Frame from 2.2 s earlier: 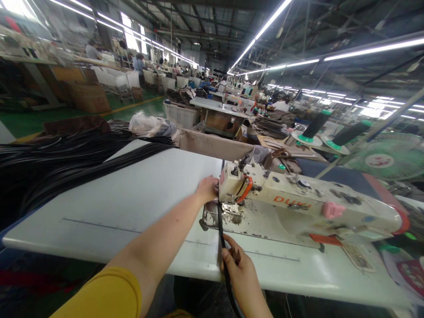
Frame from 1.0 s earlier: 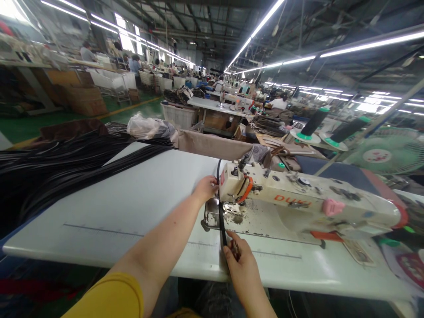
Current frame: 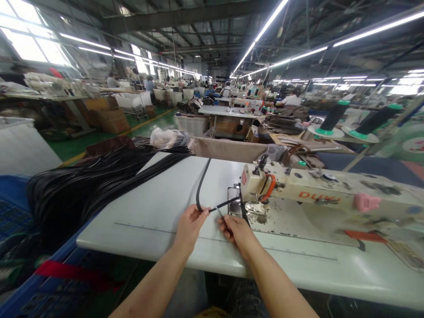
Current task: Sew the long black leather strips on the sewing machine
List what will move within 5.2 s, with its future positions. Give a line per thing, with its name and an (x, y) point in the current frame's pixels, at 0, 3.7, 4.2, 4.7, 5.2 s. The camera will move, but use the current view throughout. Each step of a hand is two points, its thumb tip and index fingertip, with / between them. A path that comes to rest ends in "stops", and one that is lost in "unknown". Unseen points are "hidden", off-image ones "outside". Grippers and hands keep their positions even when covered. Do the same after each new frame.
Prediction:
long black leather strip: (198, 192) (133, 177) hidden hidden hidden
long black leather strip: (244, 215) hidden hidden (242, 203) (242, 206)
left hand: (209, 209)/(205, 209) (87, 217)/(97, 205) unknown

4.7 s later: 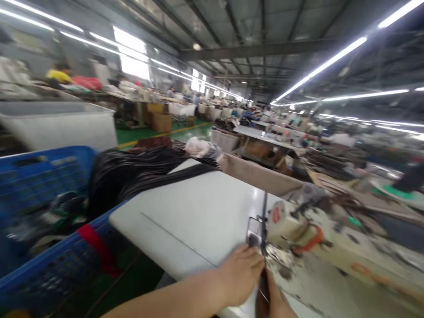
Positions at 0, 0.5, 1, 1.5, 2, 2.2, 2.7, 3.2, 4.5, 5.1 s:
long black leather strip: (264, 243) (263, 247) (266, 214) (266, 208) (264, 205) (256, 205) (246, 207) (244, 212) (222, 231) (247, 299)
small thread snips: hidden hidden hidden hidden (269, 314) (268, 313) (267, 312) (271, 313) outside hidden
left hand: (263, 281)/(267, 265) (254, 273)/(264, 265) (256, 264)/(264, 253) (256, 243)/(263, 245) (264, 236)/(271, 234) (259, 242)/(261, 240) (253, 244)/(257, 245) (255, 256)/(257, 255) (260, 293)/(260, 284) (260, 291)/(257, 279)
right hand: (263, 286)/(262, 267) (267, 299)/(266, 280) (269, 304)/(266, 286) (269, 308)/(265, 289) (271, 312)/(264, 292) (271, 311)/(265, 292) (270, 309)/(264, 295) (272, 309)/(266, 294) outside unknown

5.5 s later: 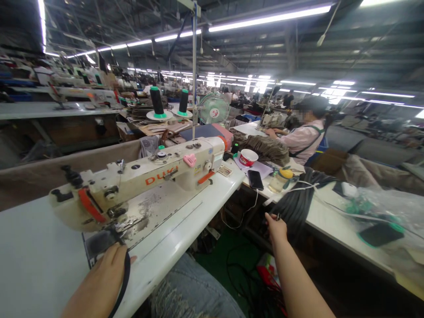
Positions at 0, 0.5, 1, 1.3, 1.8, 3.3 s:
long black leather strip: (127, 272) (129, 271) (131, 271) (133, 268) (138, 270) (147, 259)
long black leather strip: (282, 206) (269, 208) (266, 212) (247, 207) (192, 224) (163, 223)
small thread snips: (277, 217) (253, 230) (249, 227) (244, 216) hidden hidden
left hand: (128, 258)/(128, 250) (127, 260)/(128, 250) (128, 259)/(132, 251) (129, 256)/(134, 248) (129, 252)/(131, 242) (128, 248)/(130, 237)
right hand: (265, 211)/(266, 214) (244, 224)/(243, 230) (237, 220)/(236, 226) (233, 211)/(231, 216) (190, 242)/(192, 231) (156, 226)/(164, 222)

